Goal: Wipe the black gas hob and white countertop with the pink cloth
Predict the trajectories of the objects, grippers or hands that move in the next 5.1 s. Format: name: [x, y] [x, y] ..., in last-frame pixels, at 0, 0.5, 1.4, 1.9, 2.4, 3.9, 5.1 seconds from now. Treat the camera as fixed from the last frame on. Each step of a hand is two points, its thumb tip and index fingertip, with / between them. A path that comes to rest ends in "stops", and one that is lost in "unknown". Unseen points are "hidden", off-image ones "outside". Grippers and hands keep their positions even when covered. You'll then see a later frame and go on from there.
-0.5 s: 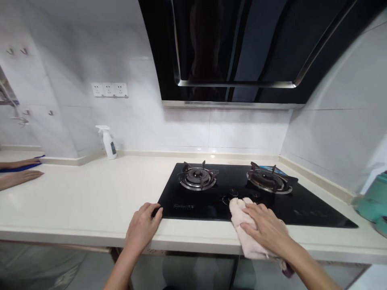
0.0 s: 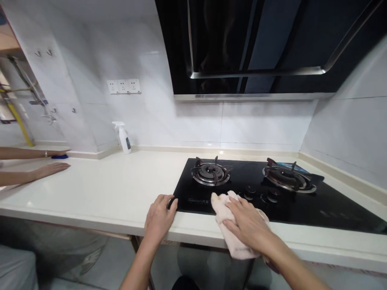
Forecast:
pink cloth with purple pattern: [237, 223] [189, 219] [243, 227] [277, 232] [189, 231] [185, 239] [266, 246]
left hand: [175, 200]/[175, 197] [165, 195]/[168, 191] [175, 201]/[174, 198] [180, 200]/[176, 198] [172, 198]/[174, 197] [194, 242]/[184, 217] [275, 252]/[279, 235]
right hand: [226, 220]/[224, 205] [175, 223]/[173, 204] unknown

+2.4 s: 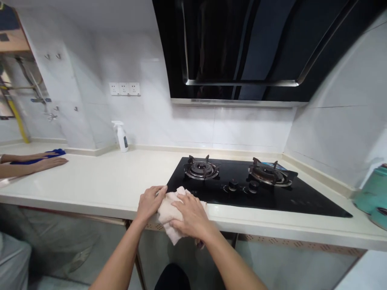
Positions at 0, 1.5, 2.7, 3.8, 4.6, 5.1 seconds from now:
pink cloth with purple pattern: [178, 214] [174, 221] [243, 227] [126, 216] [237, 226] [234, 229]
left hand: [164, 187]/[166, 188] [181, 223]/[174, 204] [250, 232]/[253, 218] [132, 222]/[134, 204] [245, 227]/[249, 218] [237, 241]/[238, 220]
right hand: [168, 225]/[170, 204] [245, 210]/[243, 202] [252, 209]/[245, 202] [246, 210]/[244, 201] [253, 208]/[248, 202] [231, 240]/[236, 215]

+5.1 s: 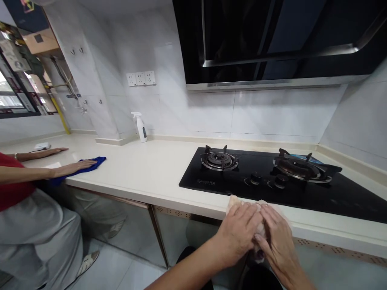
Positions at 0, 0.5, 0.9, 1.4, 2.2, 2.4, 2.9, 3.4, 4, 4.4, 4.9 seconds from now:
pink cloth with purple pattern: [256, 223] [223, 217] [234, 216] [355, 244] [253, 222] [217, 214] [281, 229] [379, 248] [261, 223] [223, 216] [310, 236]
left hand: [260, 236]/[261, 215] [204, 181]/[204, 176] [206, 185]/[205, 181] [208, 187]/[206, 182] [214, 188]/[211, 184] [211, 184]/[209, 182] [209, 185]/[208, 183] [211, 187]/[209, 184] stops
right hand: [253, 235]/[259, 210] [216, 220]/[215, 202] [234, 219]/[227, 211] [354, 246]/[357, 239] [246, 224]/[243, 209] [213, 215]/[209, 205] [275, 233]/[273, 222] [369, 245]/[380, 237] [251, 224]/[251, 210] [222, 219]/[217, 205] [311, 240]/[312, 224]

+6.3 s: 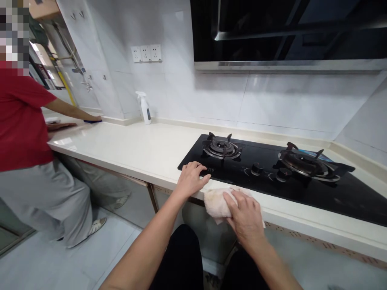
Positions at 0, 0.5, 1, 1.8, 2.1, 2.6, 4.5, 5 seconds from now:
pink cloth with purple pattern: [230, 205] [313, 234] [335, 245] [243, 211] [291, 228] hidden [231, 186] [231, 186]
right hand: [229, 211]/[225, 195] [314, 237]/[319, 216] [325, 238]/[334, 219] [247, 216]/[245, 201] [295, 230]/[298, 212] unknown

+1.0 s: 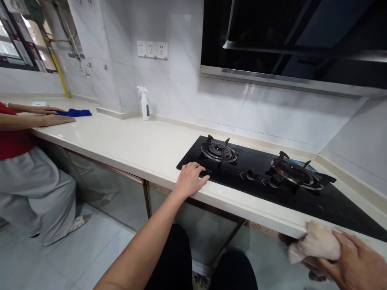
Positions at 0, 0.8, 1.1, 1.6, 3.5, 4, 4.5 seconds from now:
pink cloth with purple pattern: [318, 247] [237, 213] [281, 231] hidden [228, 188] stops
left hand: [207, 176]/[206, 172] [207, 176]/[205, 172] [206, 176]/[205, 172] [206, 176]/[205, 171] [205, 175]/[205, 170] [205, 175]/[205, 170] [212, 171]/[213, 167]
right hand: [310, 241]/[318, 224] [241, 218]/[241, 203] [284, 233]/[287, 217] unknown

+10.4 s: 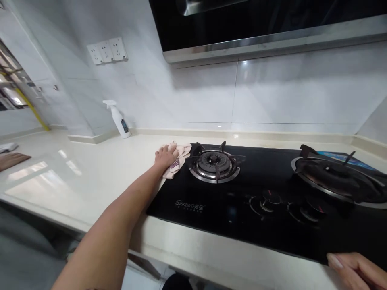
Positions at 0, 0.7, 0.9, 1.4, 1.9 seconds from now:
pink cloth with purple pattern: [174, 158] [146, 214] [148, 218] [174, 187] [179, 170]
left hand: [177, 151]/[175, 145] [150, 201]/[158, 188] [148, 217]/[157, 198] [181, 172]/[184, 165] [185, 161]/[186, 154]

